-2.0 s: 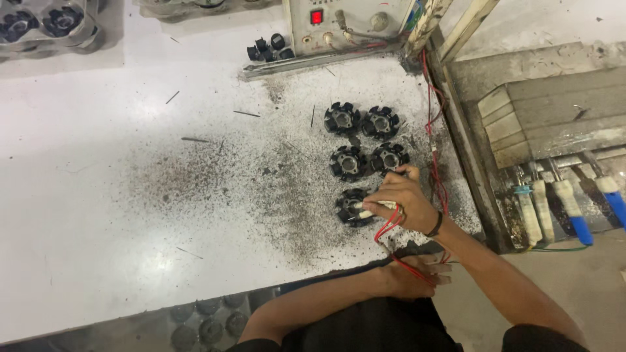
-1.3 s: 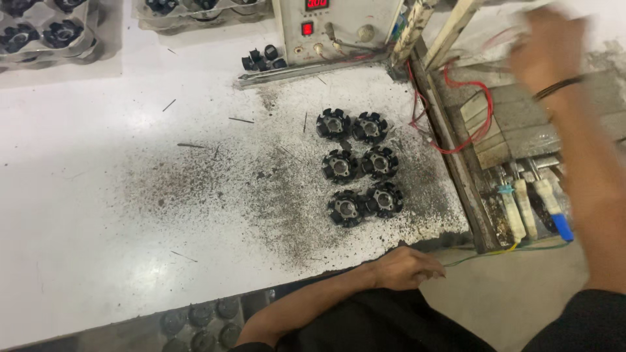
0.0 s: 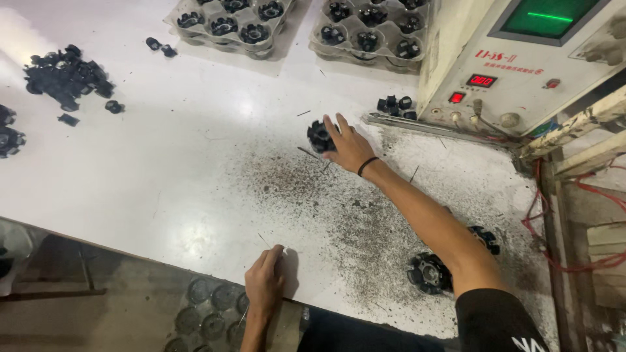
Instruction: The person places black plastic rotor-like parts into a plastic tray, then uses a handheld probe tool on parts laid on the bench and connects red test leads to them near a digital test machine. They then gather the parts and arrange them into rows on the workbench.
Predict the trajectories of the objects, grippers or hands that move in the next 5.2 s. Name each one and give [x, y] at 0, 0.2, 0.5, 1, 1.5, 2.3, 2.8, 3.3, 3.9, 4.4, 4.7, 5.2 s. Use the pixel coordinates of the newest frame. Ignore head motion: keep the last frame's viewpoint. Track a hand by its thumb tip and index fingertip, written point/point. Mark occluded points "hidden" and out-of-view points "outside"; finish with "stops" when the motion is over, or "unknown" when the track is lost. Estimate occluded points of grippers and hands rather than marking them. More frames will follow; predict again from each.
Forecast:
black rotor-like ring: [322, 136] [273, 76] [273, 76] [273, 76] [273, 76] [273, 76] [273, 76] [273, 76] [273, 76] [273, 76] [273, 76] hidden
black rotor-like ring: [428, 273] [428, 273] [428, 273] [418, 263] [304, 64] [304, 64] [304, 64] [304, 64] [304, 64] [304, 64] [304, 64] hidden
black rotor-like ring: [472, 283] [472, 283] [472, 283] [472, 283] [472, 283] [447, 284] [291, 94] stops
thin wire: hidden hidden hidden hidden hidden hidden hidden [277, 261] [234, 253] stops
left hand: [278, 268]/[281, 247] [279, 259]/[281, 245] [280, 256]/[282, 245] [281, 259]/[283, 242] [278, 253]/[280, 241] [279, 252]/[282, 242] [281, 255]/[282, 237] [253, 281]/[252, 278] [245, 252]/[245, 246] [243, 257]/[234, 250] [248, 257]/[231, 253] [244, 262]/[230, 258]
right hand: [323, 163]/[326, 123] [381, 198]/[367, 177] [420, 244]/[418, 218] [412, 289]/[404, 247] [390, 213]/[390, 175] [442, 305]/[427, 262] [360, 248]/[354, 210] [323, 230]/[317, 231] [260, 204]/[249, 173] [264, 212]/[258, 180] [276, 211]/[270, 182] [273, 216]/[266, 185]

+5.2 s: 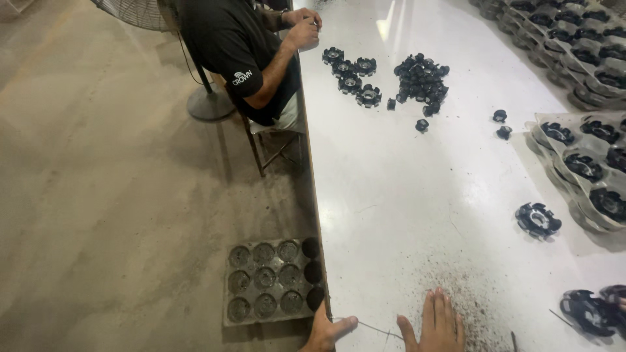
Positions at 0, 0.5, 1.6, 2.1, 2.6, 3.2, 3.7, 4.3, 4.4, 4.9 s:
left hand: [352, 318]/[345, 291] [374, 298]/[349, 237] [449, 186]/[427, 124] [441, 241]/[437, 187] [432, 263]/[430, 216] [431, 260]/[429, 216] [427, 259]/[426, 220] [425, 257]/[420, 222] [422, 254]/[417, 224] [414, 237]/[418, 230]
right hand: [404, 318]/[432, 293] [396, 306]/[428, 282] [399, 300]/[427, 276] [398, 301]/[427, 276] [401, 299]/[428, 274] [402, 298]/[429, 273] [403, 299]/[428, 275] [405, 300]/[429, 278] stops

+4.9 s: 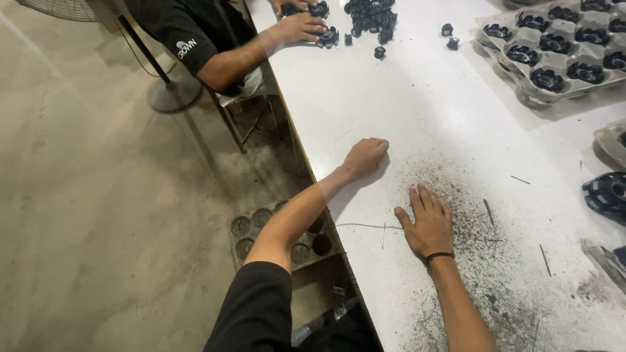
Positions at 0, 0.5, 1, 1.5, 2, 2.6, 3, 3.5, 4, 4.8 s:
pile of small black plastic parts: [371, 17] [371, 17] [371, 17] [371, 17] [455, 112] [449, 112] [448, 122] [453, 139] [504, 235] [593, 322]
left hand: [391, 149]/[393, 142] [397, 96]/[385, 48] [416, 142]/[413, 107] [413, 144]/[405, 113] [413, 142]/[395, 102] [372, 116]/[357, 90] [379, 73]/[368, 58] [443, 127]/[443, 121] [492, 202]/[498, 193] [558, 273]/[575, 267]
right hand: [396, 208]/[412, 186] [396, 214]/[413, 191] [395, 218]/[412, 194] [394, 218]/[412, 194] [504, 152]/[563, 144] [484, 214]/[507, 187] [487, 185]/[529, 163] [455, 152]/[460, 129] [505, 253]/[522, 223] [441, 279]/[452, 268]

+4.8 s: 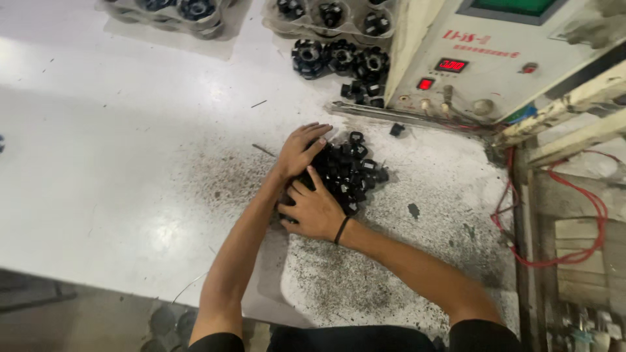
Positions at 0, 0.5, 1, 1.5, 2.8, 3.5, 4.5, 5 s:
pile of small black plastic parts: [342, 174] [453, 168] [459, 184] [460, 179] stops
small black plastic part: hidden hidden hidden [395, 187] [369, 196] [370, 191] stops
small black plastic part: hidden hidden hidden hidden hidden hidden [418, 204] [370, 217]
left hand: [328, 141]/[332, 125] [409, 143]/[412, 122] [414, 185]/[419, 167] [392, 193]/[402, 178] [363, 190]/[379, 187] [366, 201]/[377, 189] [368, 217]/[381, 190] [369, 210]/[384, 187]
right hand: [284, 223]/[283, 206] [424, 261]/[415, 246] outside outside [374, 216]/[380, 215] [408, 186]/[405, 181] [407, 226]/[407, 212] [371, 224]/[379, 223]

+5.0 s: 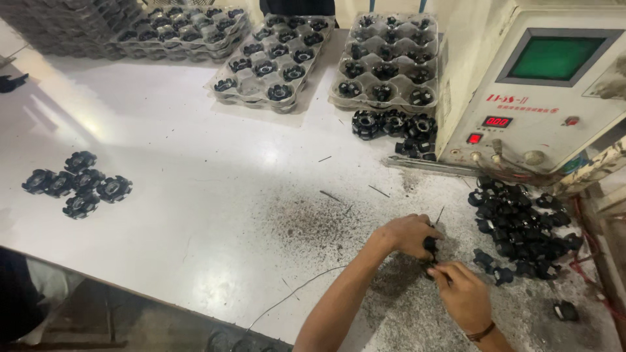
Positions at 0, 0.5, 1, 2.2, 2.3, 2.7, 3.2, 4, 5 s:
small black plastic part: [429, 242] [432, 229] [439, 225] [452, 232] [447, 228] stops
small black plastic part: [430, 268] [434, 266] [436, 257] [445, 267] stops
small black plastic part: [483, 259] [482, 259] [458, 269] [434, 279] [433, 276] [438, 277] stops
small black plastic part: hidden hidden hidden [482, 286] [466, 310] [444, 292] [444, 291] hidden hidden
small black plastic part: hidden hidden hidden hidden hidden hidden [439, 321] [431, 305] hidden
left hand: [428, 261]/[441, 239] [428, 276]/[445, 236] [426, 271]/[444, 232] [422, 284]/[441, 244] [424, 283]/[433, 262] [424, 281]/[428, 276] [425, 300]/[429, 291] [425, 294]/[428, 292] [424, 310]/[428, 303]
right hand: [432, 275]/[440, 275] [478, 278]/[474, 260] [458, 282]/[460, 259] [473, 301]/[470, 287] [452, 310]/[453, 309] [471, 263]/[490, 257] [443, 329]/[445, 321] [500, 269]/[504, 257] [458, 298]/[458, 280]

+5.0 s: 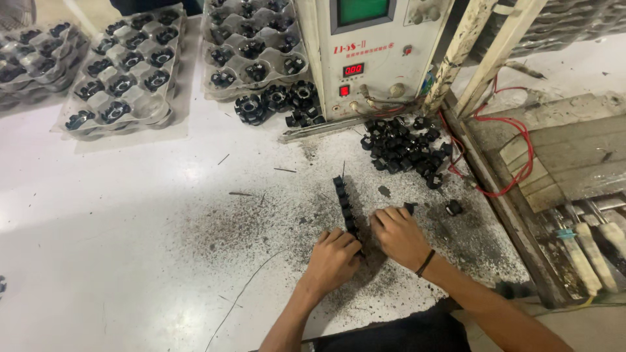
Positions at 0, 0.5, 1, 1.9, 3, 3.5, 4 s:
small black plastic part: [409, 208] [409, 208] [395, 223] [335, 170] [342, 176] [343, 186] hidden
small black plastic part: hidden hidden hidden hidden [392, 194] [350, 177] [356, 176]
left hand: [355, 258]/[356, 250] [354, 255]/[356, 250] [359, 271]/[359, 260] [328, 166]/[331, 159] [339, 175]/[340, 164] [339, 177]/[341, 167] [351, 178]/[355, 169]
right hand: [381, 233]/[375, 218] [365, 272]/[371, 270] [397, 229]/[394, 213] [343, 174]/[339, 169] [398, 200]/[388, 189] [359, 181]/[357, 177] [377, 191]/[380, 191]

